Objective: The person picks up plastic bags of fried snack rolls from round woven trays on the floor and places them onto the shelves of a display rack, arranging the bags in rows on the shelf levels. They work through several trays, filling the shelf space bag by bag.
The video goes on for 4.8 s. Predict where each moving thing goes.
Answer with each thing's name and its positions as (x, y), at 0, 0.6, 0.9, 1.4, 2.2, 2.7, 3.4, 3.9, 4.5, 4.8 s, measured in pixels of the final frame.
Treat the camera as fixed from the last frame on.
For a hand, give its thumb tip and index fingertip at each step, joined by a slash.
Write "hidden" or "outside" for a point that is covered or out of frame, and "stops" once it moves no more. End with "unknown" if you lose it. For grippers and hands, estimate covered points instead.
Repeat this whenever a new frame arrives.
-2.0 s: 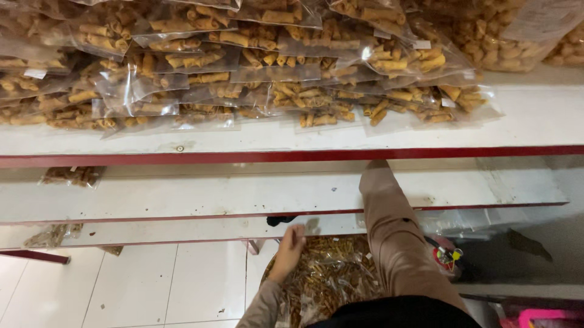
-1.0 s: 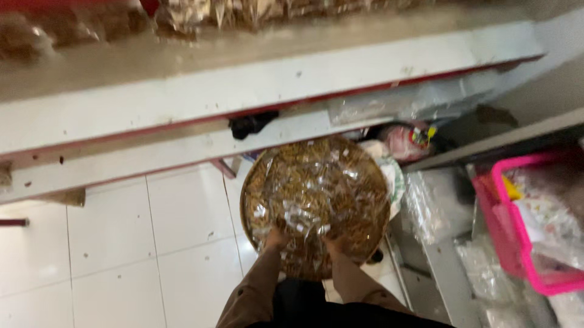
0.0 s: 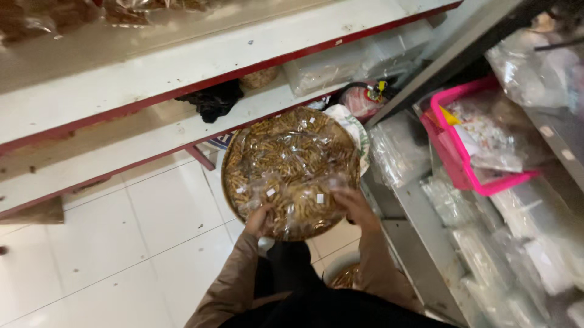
clear bag of fried snack rolls: (319, 198) (271, 196) (274, 172) (211, 127) hidden hidden hidden hidden hidden hidden
clear bag of fried snack rolls: (269, 197) (266, 223) (237, 205) (214, 154) (206, 58) hidden hidden hidden hidden hidden
left hand: (277, 197)/(286, 194) (276, 221)/(274, 210) (238, 205)/(236, 196) (205, 134)/(207, 131) (197, 51)/(191, 41) outside (265, 115)/(270, 107) (251, 167)/(234, 152) (266, 139)/(267, 127) (263, 135)/(264, 129)
right hand: (334, 192)/(329, 191) (282, 217)/(281, 192) (288, 173)/(285, 167) (236, 148)/(233, 127) outside (277, 91)/(277, 90) (266, 192)/(281, 196) (281, 168)/(298, 166) (288, 115)/(288, 117) (282, 114)/(280, 116)

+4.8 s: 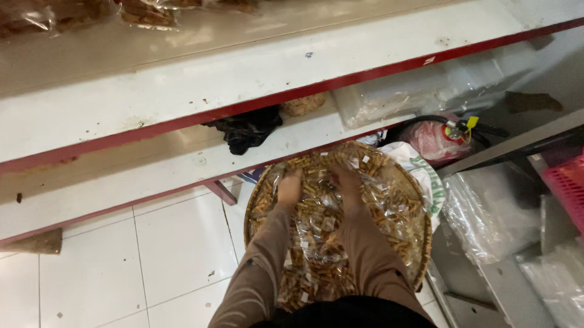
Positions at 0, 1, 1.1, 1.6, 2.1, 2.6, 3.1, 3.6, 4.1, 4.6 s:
clear bag of fried snack rolls: (340, 173) (314, 193) (305, 203) (242, 88) hidden hidden hidden hidden hidden hidden
clear bag of fried snack rolls: (297, 173) (313, 251) (306, 248) (245, 247) (190, 223) (204, 135) (218, 73) (207, 89) hidden hidden
left hand: (302, 175)/(304, 166) (317, 218)/(313, 208) (299, 207)/(300, 203) (166, 170)/(201, 162) (125, 160)/(157, 149) (133, 52)/(172, 51) (224, 75)/(220, 66) (193, 83)/(207, 81) (202, 100)/(210, 101) (236, 190)/(234, 185)
right hand: (329, 151)/(326, 153) (333, 223)/(323, 211) (324, 215)/(311, 201) (253, 94)/(247, 88) outside (225, 148)/(214, 131) (242, 77)/(244, 67) (246, 78)/(246, 63) (227, 1)/outside (273, 6)/outside

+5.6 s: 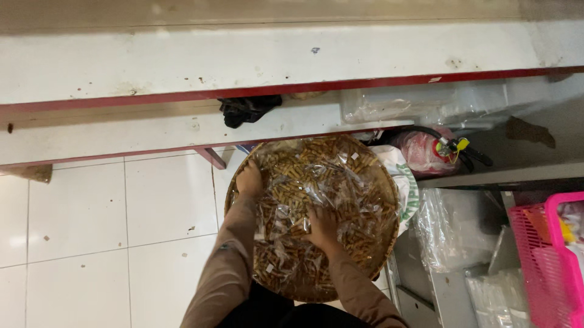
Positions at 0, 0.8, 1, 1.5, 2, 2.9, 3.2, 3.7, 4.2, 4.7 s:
clear bag of fried snack rolls: (317, 208) (299, 123) (243, 6) hidden hidden hidden hidden hidden hidden hidden
clear bag of fried snack rolls: (260, 173) (237, 213) (235, 199) (198, 206) (217, 199) (212, 139) (216, 97) (273, 127) (324, 47) (301, 63)
clear bag of fried snack rolls: hidden (245, 236) (240, 226) (208, 230) (229, 224) (214, 194) (238, 163) (249, 161) (227, 153) (239, 169)
left hand: (262, 168)/(251, 153) (238, 238)/(236, 227) (234, 228)/(226, 211) (207, 227)/(203, 211) (222, 225)/(215, 209) (195, 183)/(202, 170) (216, 154)/(218, 142) (238, 158)/(233, 135) (216, 160)/(211, 147) (229, 176)/(224, 166)
right hand: (299, 238)/(308, 204) (314, 136)/(317, 115) (251, 8)/outside outside outside (222, 127)/(212, 109) (248, 112)/(241, 87) (300, 145)/(271, 114) (323, 72)/(312, 57) (296, 65)/(322, 54)

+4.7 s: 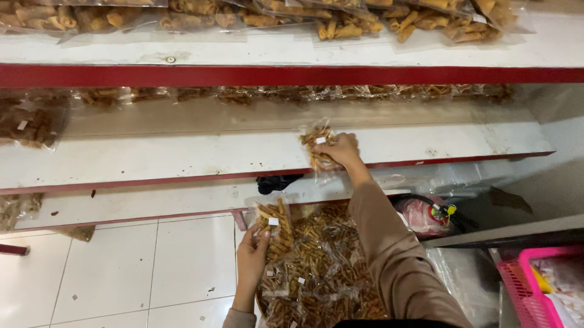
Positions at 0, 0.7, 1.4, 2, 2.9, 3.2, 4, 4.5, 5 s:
clear bag of fried snack rolls: (275, 228) (259, 238) (292, 220) (331, 161) (348, 138) hidden hidden hidden hidden
left hand: (267, 234)/(262, 225) (256, 241)/(249, 232) (278, 223)/(275, 211) (316, 160)/(307, 148) (280, 135)/(293, 135) (296, 208)/(298, 206) (291, 300)/(260, 276) (282, 273)/(263, 279) (280, 271)/(279, 265)
right hand: (317, 149)/(336, 142) (331, 72)/(343, 59) (293, 156)/(293, 131) (358, 158)/(357, 149) (355, 145)/(349, 139) (345, 60)/(346, 59) (301, 260)/(310, 235) (303, 261)/(316, 242) (306, 257)/(299, 240)

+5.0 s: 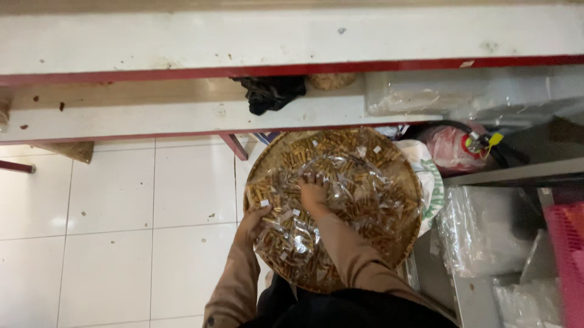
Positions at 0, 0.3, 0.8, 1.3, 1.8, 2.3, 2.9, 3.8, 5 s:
clear bag of fried snack rolls: (315, 180) (320, 174) (340, 143) (377, 170) (363, 151) (378, 124) hidden hidden hidden
clear bag of fried snack rolls: (265, 199) (268, 190) (322, 143) (339, 138) (337, 126) (347, 109) (310, 131) (424, 63) (462, 40)
left hand: (273, 201)/(274, 196) (277, 202)/(281, 197) (326, 166)/(324, 152) (335, 146)/(337, 134) (337, 145)/(339, 128) (358, 132)/(346, 111) (318, 138)/(313, 132) (414, 63)/(411, 60) (431, 64)/(414, 43)
right hand: (305, 189)/(299, 170) (315, 171)/(316, 166) (349, 168)/(377, 135) (398, 181)/(401, 161) (370, 196)/(394, 150) (394, 137)/(392, 128) outside (416, 108)/(409, 100) (465, 48)/(474, 42)

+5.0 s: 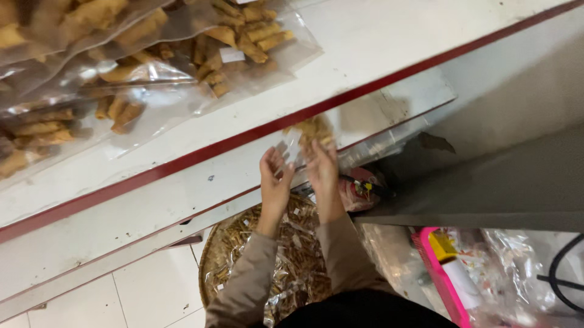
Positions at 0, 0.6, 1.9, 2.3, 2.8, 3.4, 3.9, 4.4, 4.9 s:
clear bag of fried snack rolls: hidden hidden (326, 280) (324, 302) (293, 244) (289, 213) (319, 126) (289, 130) (291, 122)
clear bag of fried snack rolls: hidden hidden (236, 315) (233, 324) (286, 268) (279, 227) (283, 237) (279, 260) (283, 261)
left hand: (291, 167)/(275, 152) (265, 283)/(258, 278) (243, 301)/outside (238, 318)/outside (271, 259)/(276, 242) (283, 232)/(274, 215) (264, 234)/(267, 234) (259, 254)/(260, 253) (265, 258)/(268, 261)
right hand: (314, 140)/(319, 134) (292, 81)/(298, 73) (315, 285)/(334, 266) (326, 289)/(329, 283) (300, 266)/(296, 256) (305, 237)/(306, 219) (316, 146)/(307, 137) (309, 146)/(294, 128) (281, 116)/(288, 96)

